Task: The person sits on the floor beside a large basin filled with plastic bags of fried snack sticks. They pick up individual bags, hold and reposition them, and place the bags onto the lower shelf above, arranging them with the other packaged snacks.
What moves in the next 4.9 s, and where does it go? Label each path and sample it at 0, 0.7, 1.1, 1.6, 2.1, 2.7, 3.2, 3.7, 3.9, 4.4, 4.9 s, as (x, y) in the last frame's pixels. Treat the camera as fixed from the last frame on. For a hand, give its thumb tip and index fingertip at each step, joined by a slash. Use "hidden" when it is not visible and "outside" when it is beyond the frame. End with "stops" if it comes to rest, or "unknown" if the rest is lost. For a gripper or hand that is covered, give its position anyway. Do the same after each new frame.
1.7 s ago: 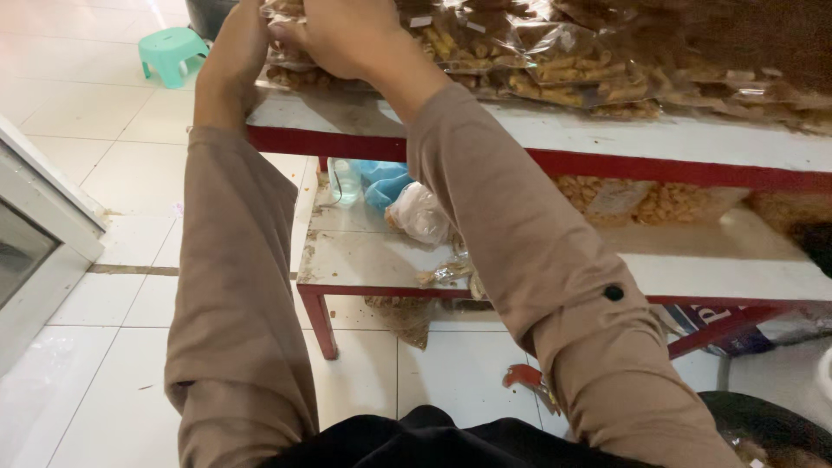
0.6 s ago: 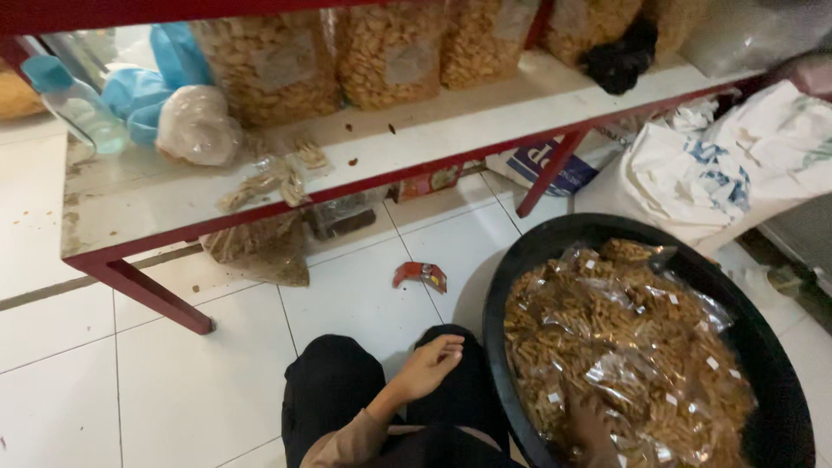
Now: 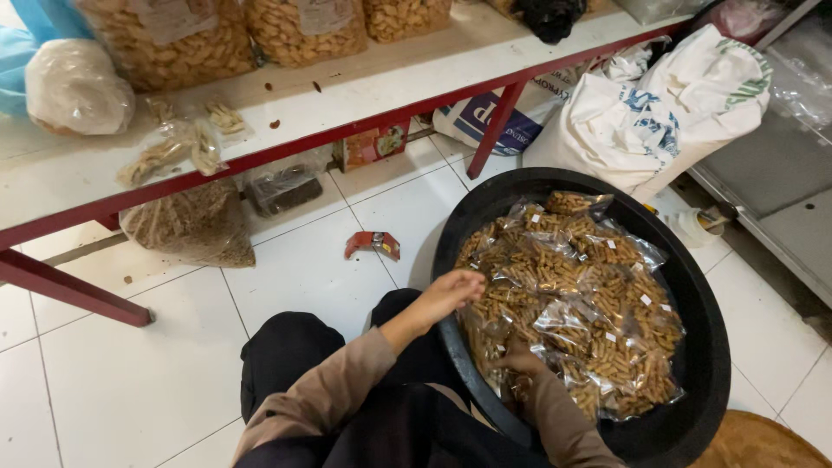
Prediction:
clear bag of fried snack sticks: (501, 344) (510, 291) (440, 269) (390, 315) (378, 283) (318, 226) (113, 41) hidden hidden hidden hidden
left hand: (472, 284)/(480, 282) (495, 263)/(517, 267) (436, 228)/(453, 203) (392, 264)/(406, 250) (363, 279)/(381, 274) (296, 246)/(307, 229) (119, 159)/(126, 96) (113, 207)/(130, 183) (118, 217)/(135, 194) (264, 229)/(279, 215) (446, 285)/(457, 278)
right hand: (482, 360)/(492, 336) (526, 282)/(538, 261) (473, 263)/(463, 222) (398, 259)/(386, 228) (343, 245)/(349, 246) (349, 224)/(325, 209) (166, 111)/(113, 67) unknown

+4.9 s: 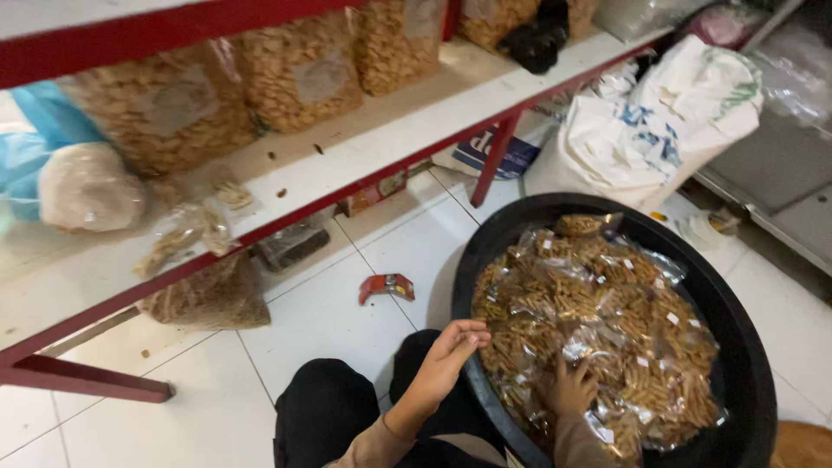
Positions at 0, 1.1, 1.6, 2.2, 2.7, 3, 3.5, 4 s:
clear bag of fried snack sticks: hidden (619, 328) (592, 348) (503, 324) (417, 328) (383, 330) (390, 278) (370, 273)
left hand: (474, 336)/(483, 327) (498, 357)/(508, 354) (527, 322)/(521, 289) (464, 302)/(456, 282) (380, 306)/(406, 276) (376, 290)/(389, 268) (356, 297)/(377, 270) (348, 272)/(349, 257)
right hand: (542, 374)/(565, 344) (624, 346)/(625, 341) (603, 312)/(602, 299) (501, 308)/(491, 287) (420, 291)/(424, 262) (387, 286)/(394, 253) (434, 238)/(424, 256) (403, 276)/(390, 259)

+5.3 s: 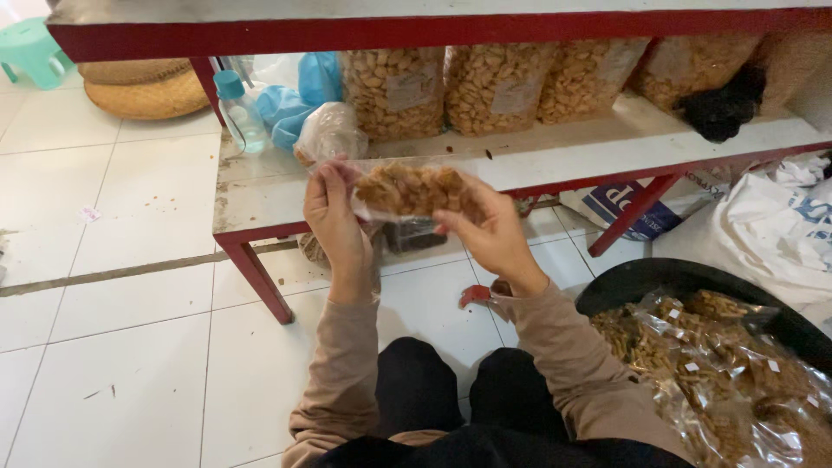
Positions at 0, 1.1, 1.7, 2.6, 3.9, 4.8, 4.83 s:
clear bag of fried snack sticks: hidden hidden hidden (621, 350) (609, 356) (587, 343) (585, 340)
left hand: (323, 168)/(336, 157) (352, 261)/(358, 247) (549, 326)/(558, 320) (605, 363)/(595, 349) (564, 354)/(563, 345) (582, 350)/(577, 330) (580, 347)/(575, 330)

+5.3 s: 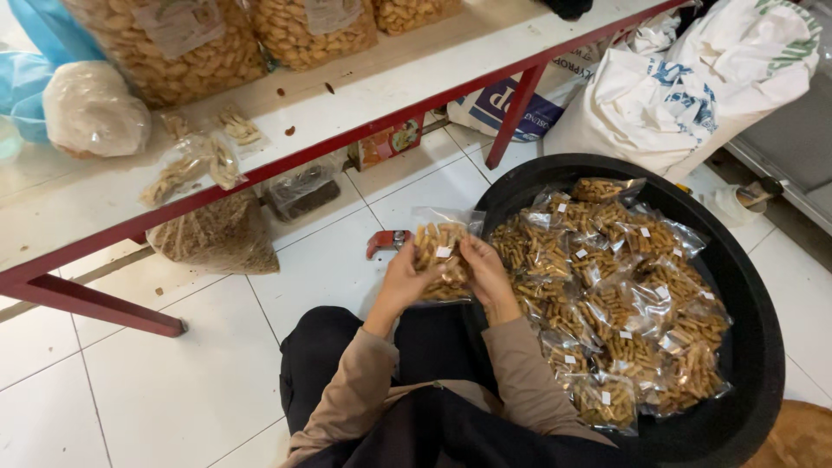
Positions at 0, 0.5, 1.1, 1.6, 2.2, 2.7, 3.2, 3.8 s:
clear bag of fried snack sticks: (442, 254) (381, 230) outside hidden hidden hidden hidden hidden
clear bag of fried snack sticks: hidden hidden hidden hidden hidden (529, 309) (470, 238) (456, 249)
left hand: (441, 268)/(430, 241) (385, 227)/(383, 212) (272, 225)/(291, 209) (252, 241)/(269, 225) (410, 257)/(423, 253) (446, 269)/(457, 265) (469, 253)/(452, 219) (420, 247)/(395, 222)
right hand: (460, 245)/(450, 236) (411, 259)/(414, 222) outside unknown

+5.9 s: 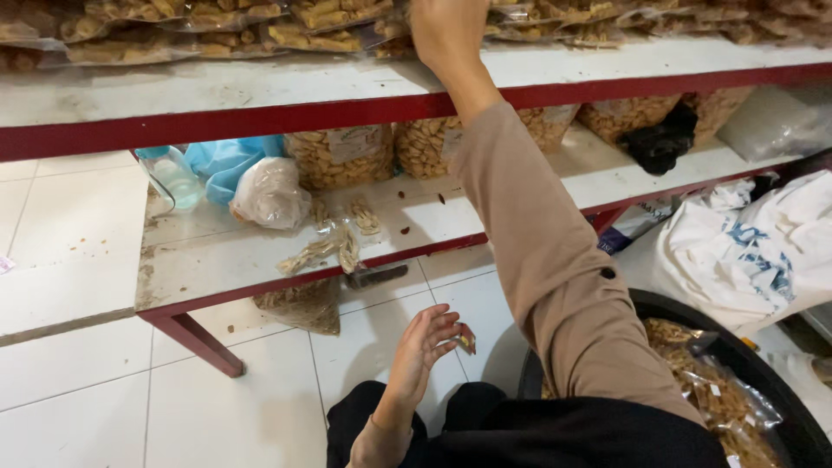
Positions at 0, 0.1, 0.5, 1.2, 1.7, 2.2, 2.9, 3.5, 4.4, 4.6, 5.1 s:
clear bag of fried snack sticks: hidden hidden hidden (584, 422) (626, 457) (582, 379) (573, 363) (578, 361) (482, 364) (478, 345) (595, 27)
clear bag of fried snack sticks: hidden hidden hidden hidden hidden (527, 374) (505, 373) (503, 379) hidden hidden (446, 305)
left hand: (424, 313)/(447, 308) (431, 319)/(453, 314) (509, 366)/(527, 366) (552, 411)/(564, 411) outside/(613, 427) (520, 364)/(530, 365) (509, 362)/(509, 359) (498, 357)/(507, 364) (474, 348)/(476, 337) (465, 320)/(476, 326) (437, 306)/(442, 290)

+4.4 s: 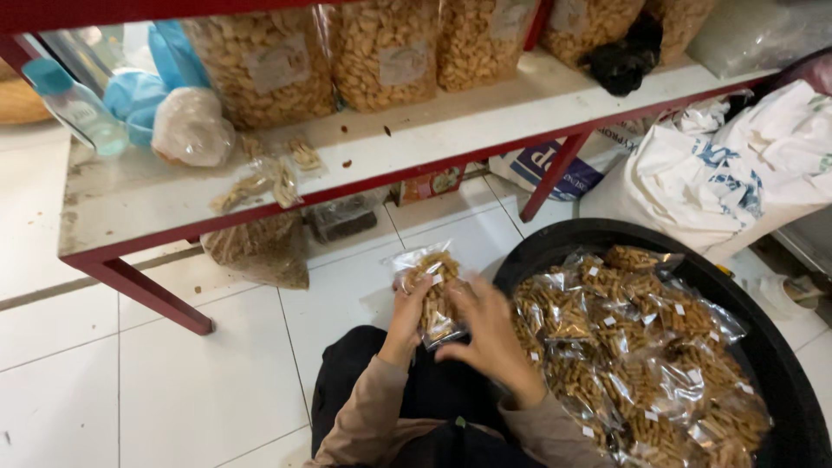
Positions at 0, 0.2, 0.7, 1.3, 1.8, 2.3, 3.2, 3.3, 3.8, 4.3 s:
clear bag of fried snack sticks: (433, 289) (425, 269) outside hidden hidden hidden hidden hidden hidden hidden
clear bag of fried snack sticks: hidden hidden (392, 233) (379, 186) (437, 216) (427, 197) hidden hidden hidden hidden
clear bag of fried snack sticks: hidden hidden hidden hidden hidden hidden hidden hidden (549, 307) (535, 322)
left hand: (428, 277)/(432, 268) (414, 248)/(429, 256) (382, 233)/(389, 219) (389, 204)/(373, 175) (417, 211)/(404, 209) (401, 194)/(426, 195) (381, 215)/(400, 210) (393, 225)/(411, 222) (482, 261)/(496, 259) (500, 270)/(510, 270)
right hand: (444, 346)/(460, 291) (452, 289)/(429, 265) outside (452, 19)/outside (464, 233)/(464, 217) (444, 213)/(432, 190) outside (587, 53)/(615, 19) (555, 312)/(583, 284) (547, 320)/(546, 318)

